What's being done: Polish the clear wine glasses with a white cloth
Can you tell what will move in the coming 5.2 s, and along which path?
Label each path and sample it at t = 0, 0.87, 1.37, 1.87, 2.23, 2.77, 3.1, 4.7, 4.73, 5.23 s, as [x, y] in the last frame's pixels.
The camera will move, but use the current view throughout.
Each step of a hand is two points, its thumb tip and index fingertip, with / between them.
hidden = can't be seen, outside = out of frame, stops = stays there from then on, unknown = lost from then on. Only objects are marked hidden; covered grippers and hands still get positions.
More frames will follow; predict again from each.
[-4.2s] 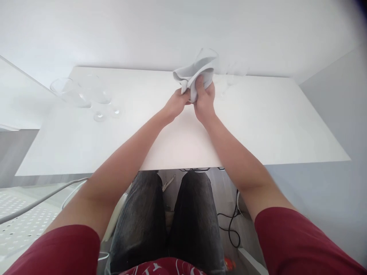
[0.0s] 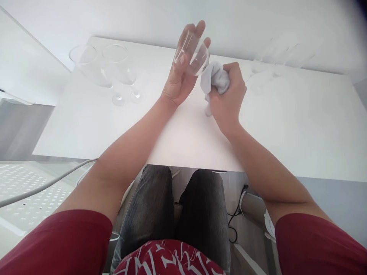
white cloth: [215, 80] [221, 84] [212, 83] [207, 89] [218, 87] [199, 99] [204, 103] [222, 89] [223, 88] [229, 83]
clear wine glass: [195, 60] [198, 64] [195, 65] [203, 76] [201, 81] [204, 83] [206, 85] [192, 60] [190, 59] [211, 89]
left hand: [174, 43]/[194, 21] [188, 47]/[193, 23] [186, 41]/[204, 44] [190, 53]/[206, 56] [195, 49]/[211, 58] unknown
right hand: [213, 89]/[217, 83] [217, 70]/[218, 87] [212, 78]/[207, 82] [203, 74]/[201, 89] [221, 59]/[207, 84] [206, 78]/[204, 90] [197, 100]/[198, 93] unknown

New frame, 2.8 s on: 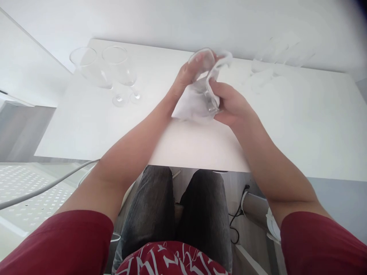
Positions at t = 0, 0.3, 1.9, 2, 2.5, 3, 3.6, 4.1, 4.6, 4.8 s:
white cloth: [200, 98] [204, 102] [223, 88] [223, 87] [230, 82] [239, 75] [273, 79] [197, 95] [190, 103] [189, 103]
clear wine glass: [204, 82] [206, 84] [190, 60] [188, 58] [210, 88] [212, 93] [218, 75] [206, 54] [213, 70] [212, 71]
right hand: [206, 76]/[204, 89] [198, 100]/[199, 92] unknown

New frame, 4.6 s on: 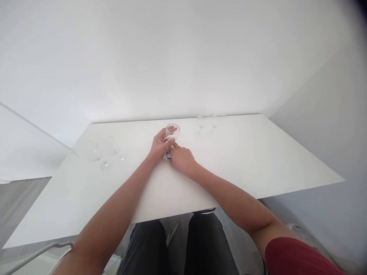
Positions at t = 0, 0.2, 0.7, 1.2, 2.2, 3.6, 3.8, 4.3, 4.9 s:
white cloth: [167, 154] [167, 154] [177, 153] [214, 149] [215, 154] [216, 163] [219, 167] [222, 165] [222, 165]
clear wine glass: [171, 137] [172, 137] [181, 138] [222, 136] [223, 133] [223, 133] hidden hidden hidden
clear wine glass: [112, 149] [112, 149] [112, 149] [112, 149] [112, 149] hidden hidden [123, 156] [124, 155]
left hand: [176, 138]/[174, 128] [175, 137]/[173, 128] [163, 129]/[168, 121] [166, 129]/[173, 144] [184, 149]/[169, 156] [127, 167]/[133, 164] [126, 169]/[117, 163] [131, 158]/[119, 154] [123, 161]/[129, 149]
right hand: [173, 156]/[169, 148] [172, 157]/[169, 148] [178, 156]/[178, 144] [215, 151]/[214, 141] [217, 159]/[214, 145] [218, 167]/[217, 162] [220, 169]/[222, 165] [219, 168]/[221, 161] [217, 167]/[224, 164]

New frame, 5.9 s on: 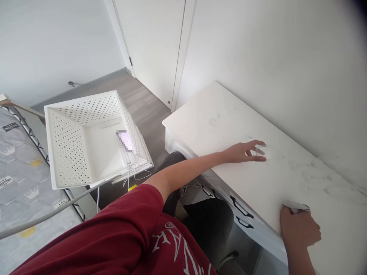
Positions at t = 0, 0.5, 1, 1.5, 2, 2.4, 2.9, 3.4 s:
white cloth: [296, 207] [297, 208] [297, 207] [296, 206] [291, 204] [284, 198] [264, 174] [277, 178]
clear wine glass: [265, 153] [263, 151] [258, 151] [259, 152] [261, 155] [262, 162] [267, 163] [276, 167]
left hand: [268, 159]/[270, 146] [268, 159]/[269, 146] [267, 161]/[266, 145] [267, 162]/[266, 147] [267, 164]/[267, 149] [265, 173]/[266, 157] [264, 176]/[273, 159] [133, 157]/[141, 159]
right hand: [287, 205]/[295, 212] [287, 207]/[296, 213] [284, 206]/[296, 211] [289, 207]/[298, 205] [285, 204]/[290, 205] [266, 189]/[295, 183] [254, 172]/[272, 166] [264, 173]/[283, 170]

